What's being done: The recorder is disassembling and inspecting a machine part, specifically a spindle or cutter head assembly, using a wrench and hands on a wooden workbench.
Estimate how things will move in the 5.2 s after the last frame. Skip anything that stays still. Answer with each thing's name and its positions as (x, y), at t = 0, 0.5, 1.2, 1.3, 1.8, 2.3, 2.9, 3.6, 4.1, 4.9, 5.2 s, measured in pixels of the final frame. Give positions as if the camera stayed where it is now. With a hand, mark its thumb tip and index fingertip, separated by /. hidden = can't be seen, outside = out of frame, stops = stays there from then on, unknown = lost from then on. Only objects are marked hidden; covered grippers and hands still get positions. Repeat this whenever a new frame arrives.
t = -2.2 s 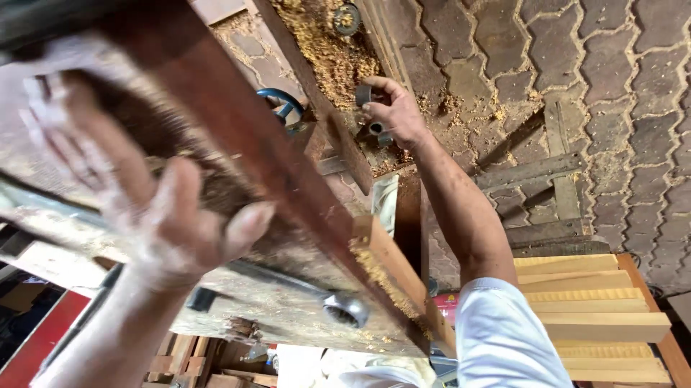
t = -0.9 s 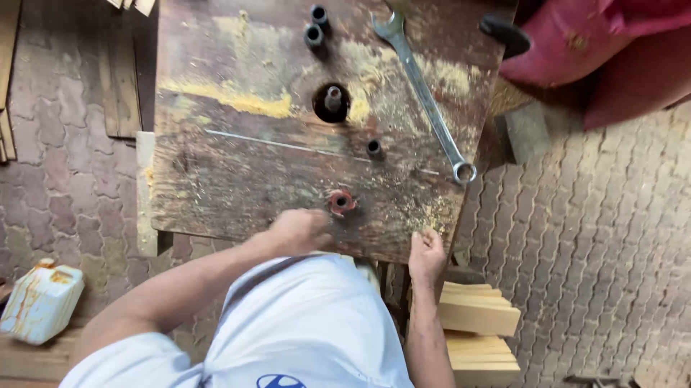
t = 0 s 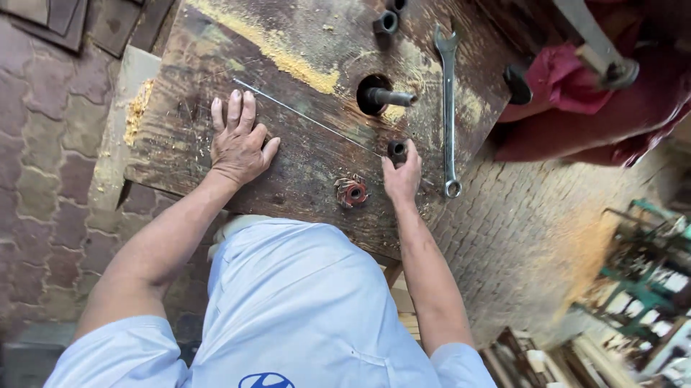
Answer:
short black spacer collar: (397, 151) (399, 151) hidden hidden hidden hidden hidden (453, 239) (450, 202) (444, 103) (485, 124)
thin metal spacer ring: hidden hidden hidden hidden hidden hidden (402, 123) hidden hidden (346, 119) (411, 96)
left hand: (278, 143)/(260, 132) (277, 137)/(258, 126) (342, 153)/(328, 146) (403, 173)/(399, 163) (483, 144)/(477, 135) (490, 146)/(482, 133) (489, 149)/(484, 138) (503, 195)/(512, 193) (379, 230)/(377, 213) (348, 130)/(346, 137) (416, 103)/(412, 113)
right hand: (386, 160)/(409, 143) (385, 154)/(399, 139) (419, 196)/(440, 186) (435, 213)/(451, 208) (406, 192)/(407, 190) (385, 137)/(387, 134) (411, 125)/(408, 120) (454, 236)/(473, 229) (399, 229)/(436, 217) (432, 96)/(444, 84) (474, 118)/(493, 101)

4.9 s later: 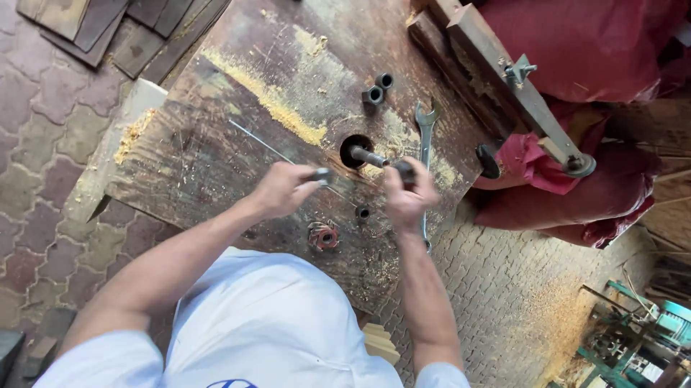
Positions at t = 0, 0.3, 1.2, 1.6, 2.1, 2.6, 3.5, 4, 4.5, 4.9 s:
red cutter head: (323, 236) (323, 236) (323, 236) (323, 236) (325, 240) (322, 233) (318, 235) (382, 166) stops
short black spacer collar: (403, 172) (433, 194) (356, 154) (356, 154) (356, 154) (356, 154) (356, 154) hidden hidden hidden
thin metal spacer ring: (321, 176) (379, 162) (350, 153) (350, 153) (350, 153) (350, 153) (350, 153) hidden hidden hidden
left hand: (318, 187)/(316, 193) (378, 170)/(375, 178) (260, 175)/(259, 187) (265, 176)/(263, 189) (316, 240)/(303, 232) (317, 242)/(309, 235) (311, 245)/(308, 239) (376, 175)/(373, 173) (384, 161)/(381, 162) (382, 159)/(378, 162)
right hand: (390, 167)/(401, 159) (421, 189)/(437, 178) (374, 200)/(389, 182) (355, 246)/(363, 237) (331, 242)/(342, 231) (321, 241)/(324, 239) (318, 244)/(322, 235) (391, 180)/(382, 171) (400, 171)/(387, 161) (394, 167)/(383, 163)

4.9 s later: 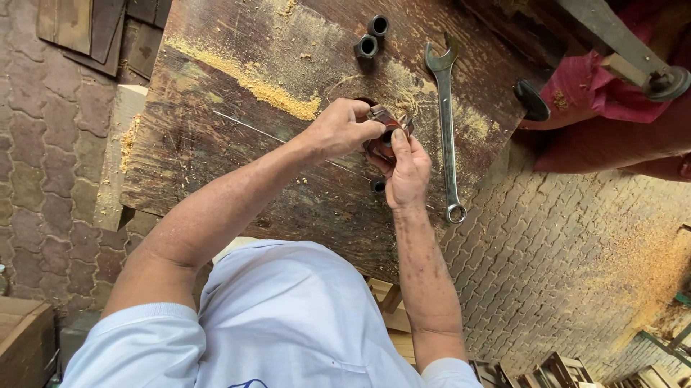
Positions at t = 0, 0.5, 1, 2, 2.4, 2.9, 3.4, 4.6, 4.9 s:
red cutter head: (387, 128) (384, 123) (384, 124) (365, 118) (366, 119) (369, 120) (366, 119) (370, 122) (362, 116)
left hand: (380, 127)/(379, 131) (384, 122)/(381, 124) (379, 117)/(378, 127) (341, 108)/(340, 126) (356, 112)/(346, 117) (358, 100)/(350, 120) (350, 107)/(343, 120) (359, 115)/(358, 112) (331, 112)/(323, 119)
right hand: (399, 134)/(388, 130) (398, 129)/(386, 125) (397, 127)/(383, 122) (396, 122)/(381, 119) (394, 121)/(377, 119) (354, 141)/(385, 107) (353, 142)/(386, 103) (371, 138)/(380, 100) (363, 134)/(377, 100)

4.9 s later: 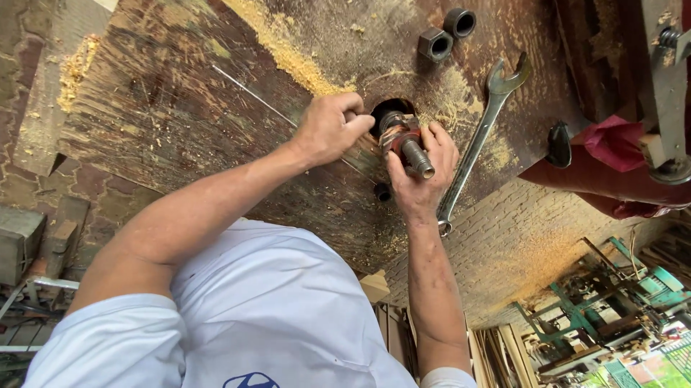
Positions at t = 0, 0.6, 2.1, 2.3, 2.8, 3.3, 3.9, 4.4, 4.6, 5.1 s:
red cutter head: (402, 140) (397, 132) (398, 123) (401, 122) (400, 124) (397, 117) (397, 133) (398, 130) (400, 128) (393, 131)
left hand: (366, 120)/(354, 125) (307, 78)/(292, 77) (381, 127)/(364, 130) (381, 126)/(365, 130) (384, 116)/(390, 114) (373, 109)/(377, 112) (309, 106)/(296, 97) unknown
right hand: (393, 155)/(425, 127) (396, 150)/(419, 114) (403, 156)/(432, 116) (403, 154)/(432, 125) (413, 157)/(424, 147) (413, 159)/(436, 140) (378, 164)/(435, 145) (386, 160)/(432, 125) (390, 161)/(437, 123) (376, 159)/(434, 143)

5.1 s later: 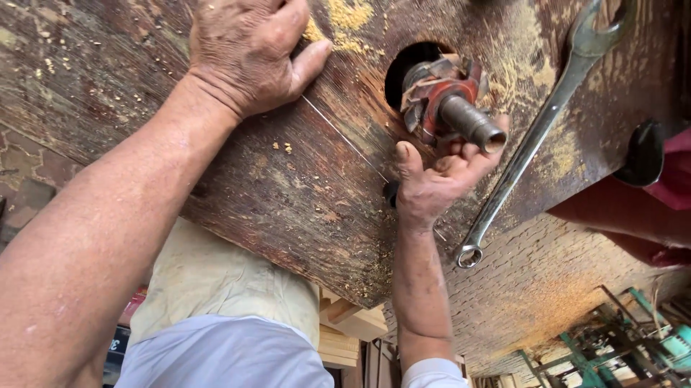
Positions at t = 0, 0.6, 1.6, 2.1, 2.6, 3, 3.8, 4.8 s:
small dark spacer sleeve: (391, 194) (391, 194) (391, 194) (391, 194) (391, 194) (391, 194) (515, 193) (466, 113)
left hand: (313, 53)/(297, 10) (315, 53)/(291, 10) (309, 53)/(286, 12) (312, 56)/(287, 20) (314, 57)/(298, 21) (335, 55)/(305, 20) (335, 57)/(303, 28) (337, 57)/(301, 29)
right hand: (407, 146)/(503, 128) (413, 138)/(471, 112) (419, 150)/(471, 118) (423, 151)/(488, 113) (406, 232)/(434, 213) (327, 321)/(354, 289) (490, 194)/(552, 173) outside

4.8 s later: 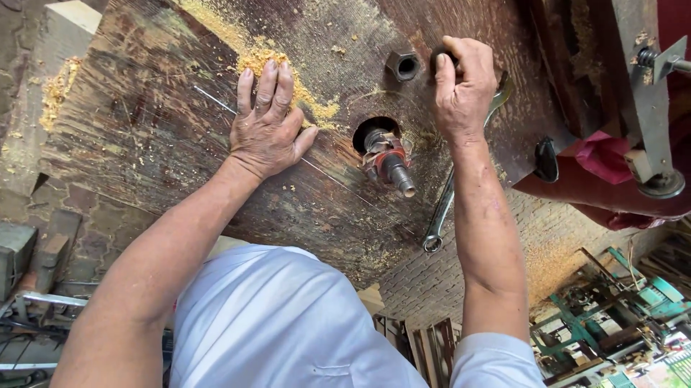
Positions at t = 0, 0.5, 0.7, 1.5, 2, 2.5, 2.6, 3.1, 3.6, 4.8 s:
large hex nut: (403, 66) (403, 66) (403, 66) (403, 66) (407, 72) (270, 54) (201, 23) (316, 109) (405, 176) (414, 188)
wide dark spacer sleeve: (443, 60) (430, 133) (429, 159) (409, 184) (433, 279) (396, 227) (390, 216) hidden hidden hidden
left hand: (314, 132)/(289, 118) (316, 131)/(288, 120) (316, 133)/(289, 119) (316, 133)/(288, 121) (419, 104)/(396, 76) (307, 66)/(291, 69) (234, 36)/(201, 42) (249, 180)/(216, 199) (426, 198)/(401, 201) (121, 75)/(87, 56)
right hand: (443, 56)/(445, 38) (419, 138)/(431, 118) (420, 161)/(432, 144) (385, 191)/(415, 162) (430, 283)/(446, 274) (402, 231)/(403, 230) (395, 222)/(400, 221) (394, 168)/(395, 169) (430, 257)/(434, 254) (402, 206)/(435, 215)

